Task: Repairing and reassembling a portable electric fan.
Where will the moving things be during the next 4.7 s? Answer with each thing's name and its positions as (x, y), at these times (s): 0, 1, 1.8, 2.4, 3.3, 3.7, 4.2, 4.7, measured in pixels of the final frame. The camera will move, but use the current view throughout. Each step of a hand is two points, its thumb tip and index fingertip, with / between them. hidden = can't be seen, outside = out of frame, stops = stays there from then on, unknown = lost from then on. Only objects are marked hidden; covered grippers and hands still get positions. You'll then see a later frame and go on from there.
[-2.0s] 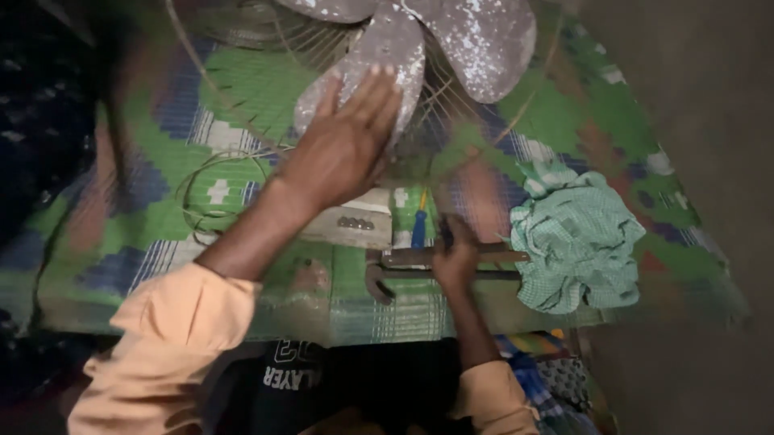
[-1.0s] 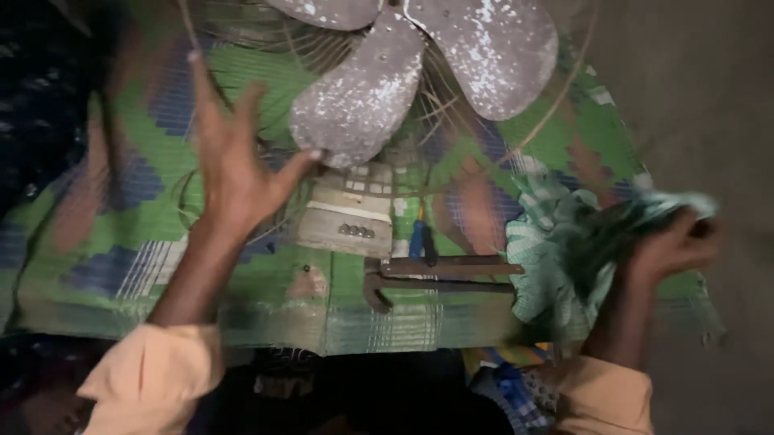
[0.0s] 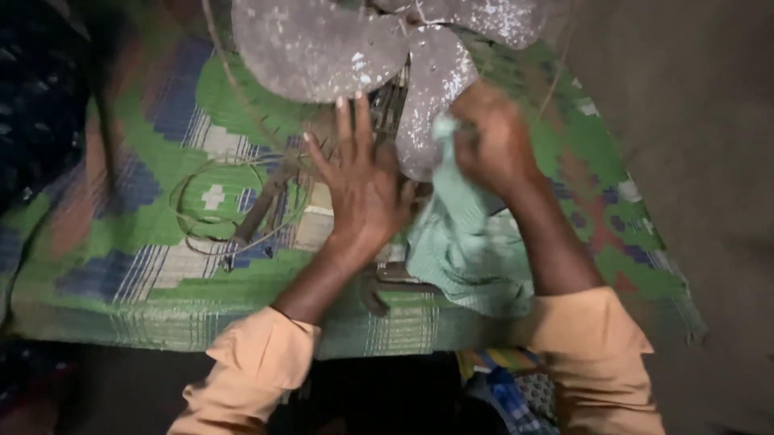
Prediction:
metal-bladed electric table fan: (397, 51) (407, 55) (414, 55) (404, 64) stops
green checked cloth: (469, 242) (505, 237) (487, 246) (532, 249) (527, 257) stops
left hand: (414, 185)/(387, 157) (453, 179)/(438, 111) (318, 99)/(344, 82) (317, 252)/(277, 215) (322, 282)/(303, 254) (321, 282)/(306, 255) (323, 280)/(311, 254) (320, 285)/(304, 257)
right hand: (452, 154)/(434, 137) (588, 125)/(582, 97) (440, 133)/(435, 114) (659, 189)/(661, 182) (423, 270)/(429, 263) (421, 269)/(426, 260) (412, 264)/(418, 258) (407, 266)/(414, 259)

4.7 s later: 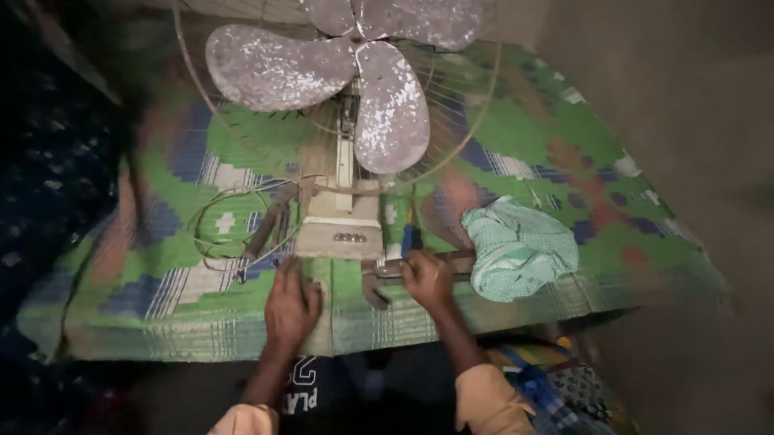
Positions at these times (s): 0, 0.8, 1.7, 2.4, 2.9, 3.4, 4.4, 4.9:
metal-bladed electric table fan: (356, 66) (356, 66) (356, 66) (356, 66) (356, 66) (356, 66) (368, 49) (365, 51)
black-handled screwdriver: (417, 237) (417, 237) (417, 237) (412, 226) (397, 226) (420, 225) (410, 225) (405, 224)
blue and yellow screwdriver: (409, 232) (409, 232) (409, 232) (409, 232) (385, 221) (388, 210) stops
left hand: (315, 285)/(298, 259) (309, 285)/(298, 265) (303, 286)/(293, 265) (306, 286)/(295, 264) (306, 288)/(295, 263) (414, 177)/(421, 141) (327, 137)/(303, 59) (324, 155)/(307, 72)
right hand: (401, 263)/(409, 256) (403, 260)/(408, 254) (449, 226)/(450, 219) (403, 237)/(412, 226) (393, 239)/(403, 219) (416, 233)/(418, 219) (408, 238)/(415, 224) (411, 237)/(415, 224)

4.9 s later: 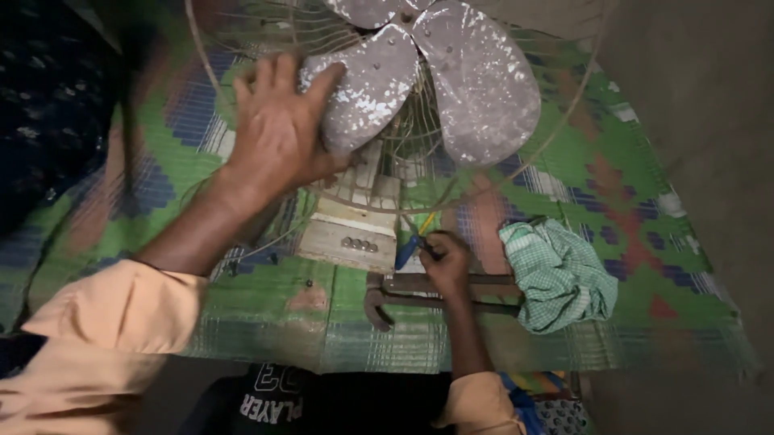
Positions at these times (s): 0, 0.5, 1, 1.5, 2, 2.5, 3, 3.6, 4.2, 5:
metal-bladed electric table fan: (402, 48) (401, 49) (400, 51) (400, 51) (409, 40) (411, 45) (418, 45) (423, 52) stops
left hand: (342, 163)/(332, 67) (390, 171)/(365, 112) (385, 193)/(378, 142) (377, 194)/(369, 140) (349, 95)/outside (353, 105)/(314, 29) (289, 81)/(280, 75) (310, 114)/(290, 88) (313, 118)/(285, 90) (314, 120)/(286, 91)
right hand: (424, 250)/(429, 237) (421, 252)/(428, 240) (423, 254)/(426, 239) (466, 233)/(494, 224) (523, 77)/outside (517, 94)/(614, 21) (533, 72)/(565, 51) (529, 70)/(534, 78) (496, 97)/(584, 56) (451, 115)/(512, 31)

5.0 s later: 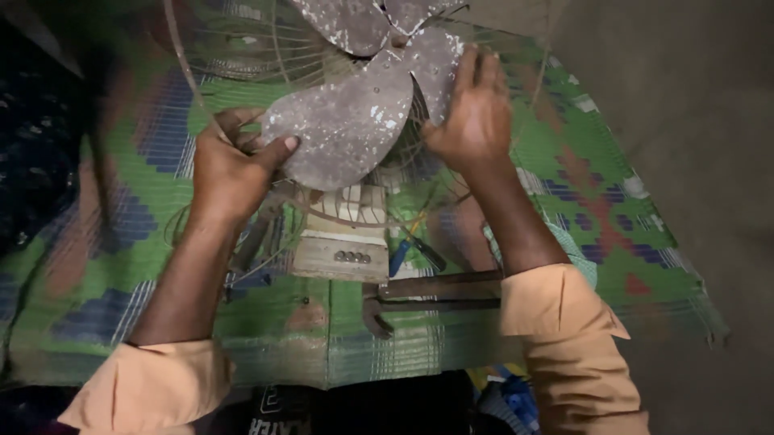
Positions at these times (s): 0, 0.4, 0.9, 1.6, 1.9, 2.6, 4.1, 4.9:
left hand: (293, 143)/(262, 115) (296, 141)/(266, 119) (291, 138)/(272, 121) (302, 148)/(269, 124) (302, 136)/(270, 113) (281, 139)/(242, 129) (339, 134)/(287, 27) (315, 99)/(308, 64)
right hand: (428, 126)/(480, 42) (437, 132)/(464, 61) (423, 131)/(466, 65) (433, 137)/(471, 64) (426, 128)/(469, 77) (372, 195)/(382, 127) (441, 150)/(483, 103) (426, 163)/(505, 95)

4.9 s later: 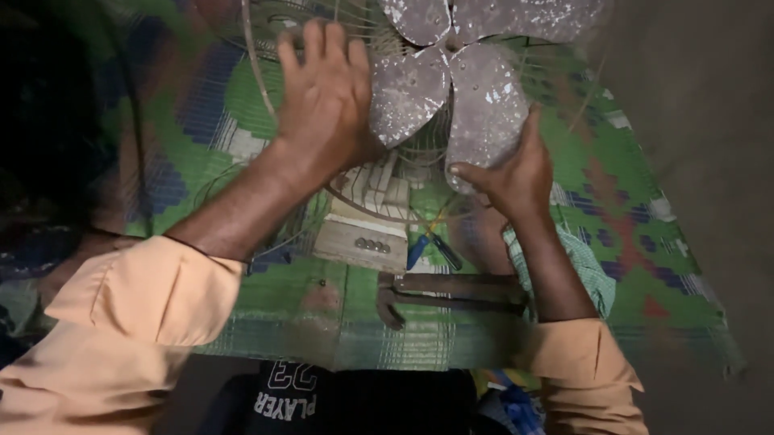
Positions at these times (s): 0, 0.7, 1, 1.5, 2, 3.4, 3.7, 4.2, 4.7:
metal-bladed electric table fan: (444, 70) (441, 80) (441, 79) (438, 76) (440, 64) (400, 137) (367, 149) (362, 153) (355, 162)
black-handled screwdriver: (439, 244) (439, 244) (439, 244) (439, 244) (439, 244) (439, 244) (439, 244) (439, 244) (420, 255)
left hand: (349, 94)/(347, 59) (369, 158)/(344, 74) (377, 162)/(341, 40) (373, 158)/(351, 53) (358, 134)/(354, 43) (312, 219)/(308, 210) (303, 222)/(292, 217) (311, 226)/(307, 231) (319, 260)/(310, 246)
right hand: (453, 168)/(540, 107) (448, 176)/(541, 112) (449, 181)/(543, 115) (447, 180)/(549, 110) (446, 169)/(542, 100) (412, 247)/(458, 206) (422, 255)/(469, 217) (420, 257)/(461, 215) (417, 260)/(424, 248)

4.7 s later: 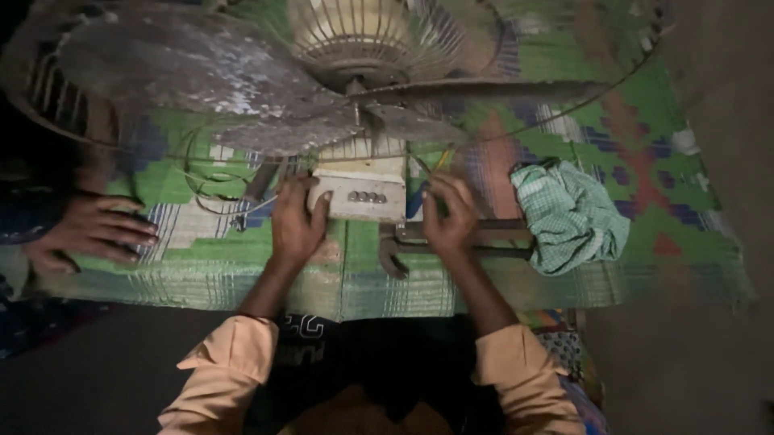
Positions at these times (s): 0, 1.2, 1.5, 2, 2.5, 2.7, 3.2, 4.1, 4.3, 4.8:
left hand: (326, 196)/(316, 182) (316, 192)/(308, 181) (319, 195)/(310, 185) (318, 194)/(309, 184) (321, 192)/(310, 183) (318, 196)/(309, 184) (322, 197)/(311, 188) (322, 197)/(311, 186) (324, 203)/(313, 190) (341, 232)/(335, 207)
right hand: (426, 195)/(433, 183) (429, 195)/(431, 187) (434, 199)/(436, 192) (436, 200)/(437, 191) (436, 199)/(437, 191) (434, 201)/(437, 194) (435, 205)/(437, 198) (435, 202)/(437, 195) (433, 203)/(434, 195) (413, 197)/(410, 186)

